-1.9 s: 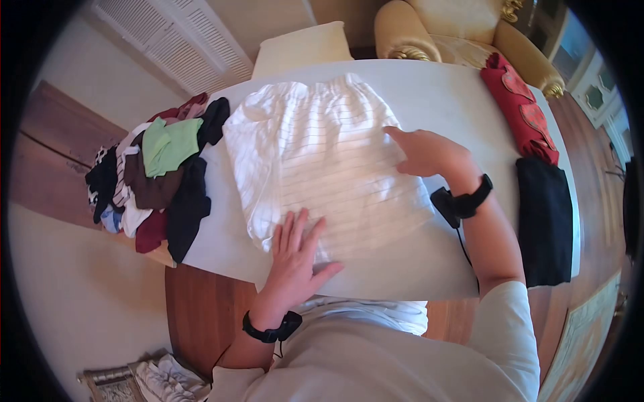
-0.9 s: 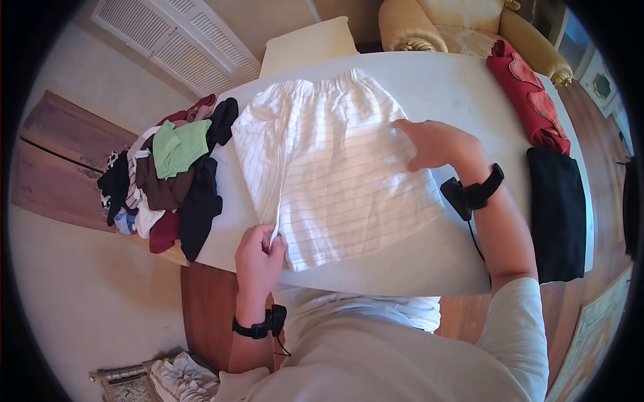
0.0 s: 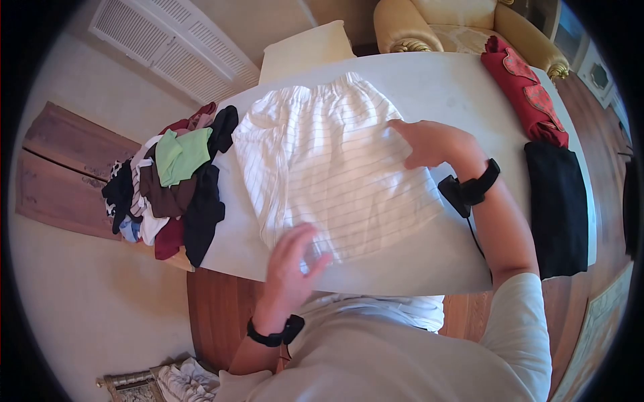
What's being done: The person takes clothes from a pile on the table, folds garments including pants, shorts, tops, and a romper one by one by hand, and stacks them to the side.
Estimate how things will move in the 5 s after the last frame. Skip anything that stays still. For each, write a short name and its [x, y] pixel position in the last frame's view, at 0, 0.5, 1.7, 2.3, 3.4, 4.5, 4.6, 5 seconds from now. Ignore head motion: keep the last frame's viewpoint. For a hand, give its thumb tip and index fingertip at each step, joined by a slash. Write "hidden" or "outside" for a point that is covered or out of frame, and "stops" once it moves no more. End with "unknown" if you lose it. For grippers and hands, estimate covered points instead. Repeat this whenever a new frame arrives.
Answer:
left hand: [319, 252]/[303, 224] [331, 251]/[326, 249] [301, 245]/[296, 221] [322, 180]/[316, 162] [298, 276]/[297, 275] [328, 281]/[317, 273] [321, 271]/[305, 254] [328, 261]/[310, 230]
right hand: [416, 165]/[396, 126] [418, 154]/[409, 151] [365, 142]/[375, 136] [367, 143]/[374, 139] [368, 199]/[351, 158] [372, 195]/[358, 150] [372, 196]/[358, 151] [369, 176]/[362, 145]

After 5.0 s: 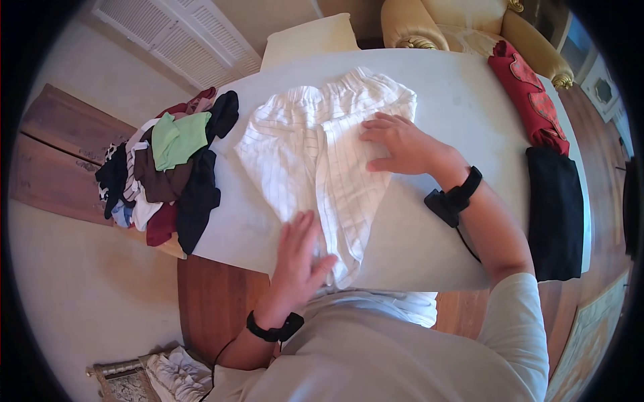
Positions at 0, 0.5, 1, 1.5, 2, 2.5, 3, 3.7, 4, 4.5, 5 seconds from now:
white striped shorts: [324, 161] [330, 166] [332, 175] [330, 172] [324, 167] [327, 165] [325, 171] [322, 152] stops
left hand: [326, 252]/[309, 219] [321, 245]/[306, 211] [326, 243]/[313, 207] [343, 288]/[360, 258] [347, 245]/[351, 235] [340, 284]/[327, 231] [313, 264]/[322, 244] [293, 185]/[288, 177] [287, 198]/[278, 173] [348, 189]/[334, 150] [346, 182]/[329, 144]
right hand: [371, 167]/[366, 136] [370, 207]/[347, 158] [379, 216]/[346, 163] [384, 218]/[373, 210] [378, 251]/[367, 222] [373, 228]/[365, 223] [374, 228]/[366, 224] [357, 158]/[358, 130] [360, 150]/[347, 120] [357, 162]/[328, 130] [366, 159]/[345, 130]

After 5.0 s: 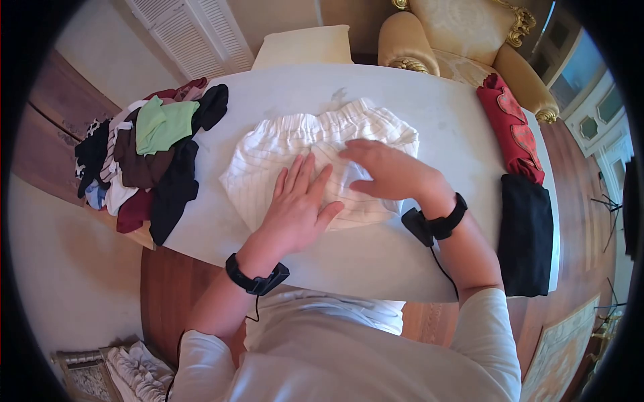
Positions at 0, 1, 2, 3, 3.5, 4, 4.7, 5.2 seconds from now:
white striped shorts: [320, 171] [323, 174] [316, 179] [319, 186] [320, 183] [320, 184] [310, 178] [315, 181]
left hand: [337, 205]/[325, 166] [377, 231]/[367, 190] [376, 220]/[368, 185] [381, 215]/[375, 199] [375, 228]/[366, 215] [362, 228]/[359, 213] [250, 188]/[231, 177] [247, 180]/[251, 178]
right hand: [358, 186]/[343, 155] [405, 138]/[411, 125] [373, 124]/[395, 112] [362, 162]/[361, 129] [355, 182]/[354, 144] [354, 194]/[342, 157] [343, 206]/[318, 191] [345, 207]/[318, 190]

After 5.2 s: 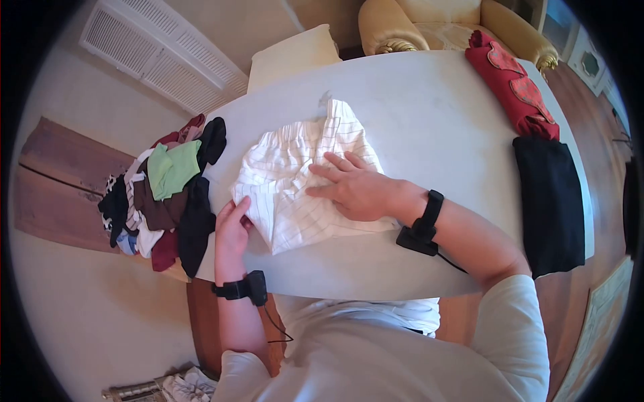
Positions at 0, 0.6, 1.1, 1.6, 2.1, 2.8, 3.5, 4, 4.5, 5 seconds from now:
white striped shorts: [312, 183] [324, 181] [324, 181] [325, 182] [324, 184] [324, 184] [322, 185] [322, 182] [330, 206] [322, 187]
left hand: [246, 197]/[251, 195] [293, 187]/[281, 170] [298, 175]/[290, 149] [307, 172]/[286, 137] [295, 200]/[281, 169] [280, 225]/[293, 205] [284, 238]/[298, 205] [303, 236]/[298, 198] [291, 232]/[303, 221] [276, 184]/[293, 186]

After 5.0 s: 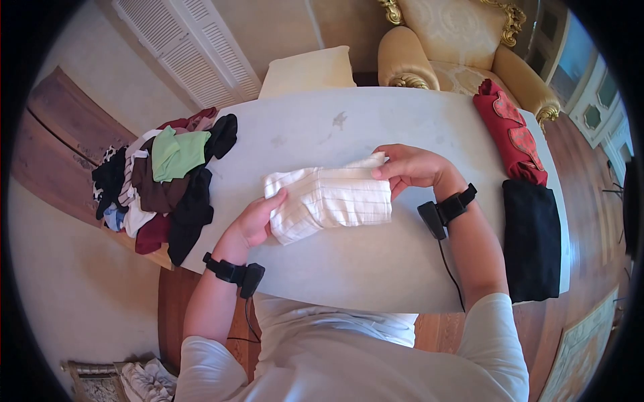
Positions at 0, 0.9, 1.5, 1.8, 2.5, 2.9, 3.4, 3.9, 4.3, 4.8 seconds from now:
left hand: [285, 188]/[299, 194] [292, 208]/[287, 192] [292, 234]/[280, 195] [305, 211]/[295, 173] [274, 184]/[273, 181] [276, 175]/[274, 170] [287, 188]/[262, 167] [278, 176]/[278, 173] [272, 164]/[271, 167] [288, 159]/[285, 148]
right hand: [371, 173]/[365, 170] [374, 186]/[375, 141] [382, 203]/[366, 148] [351, 197]/[336, 155] [350, 218]/[343, 176] [351, 219]/[343, 175] [368, 171]/[383, 139] [371, 168]/[376, 148] [371, 167]/[378, 157] [369, 161]/[373, 147]

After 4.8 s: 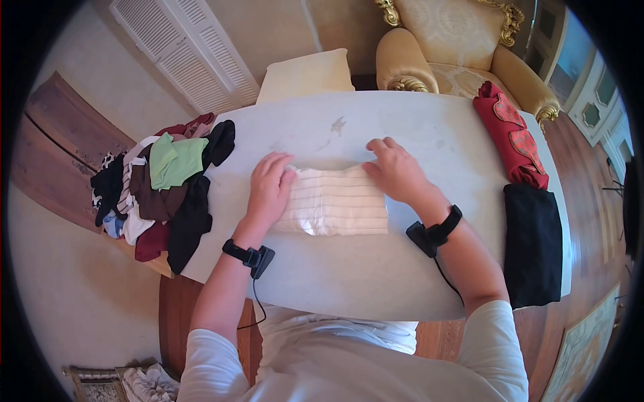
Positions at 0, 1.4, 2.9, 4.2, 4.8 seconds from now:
white striped shorts: [330, 201] [328, 205] [326, 164] [333, 177] [389, 123]
left hand: [286, 168]/[283, 156] [322, 227]/[313, 174] [258, 146]/[269, 137] [301, 167]/[310, 154] [318, 147]/[328, 149]
right hand: [368, 169]/[372, 154] [345, 234]/[333, 190] [342, 176]/[334, 153] [339, 171]/[331, 145] [399, 117]/[389, 95]

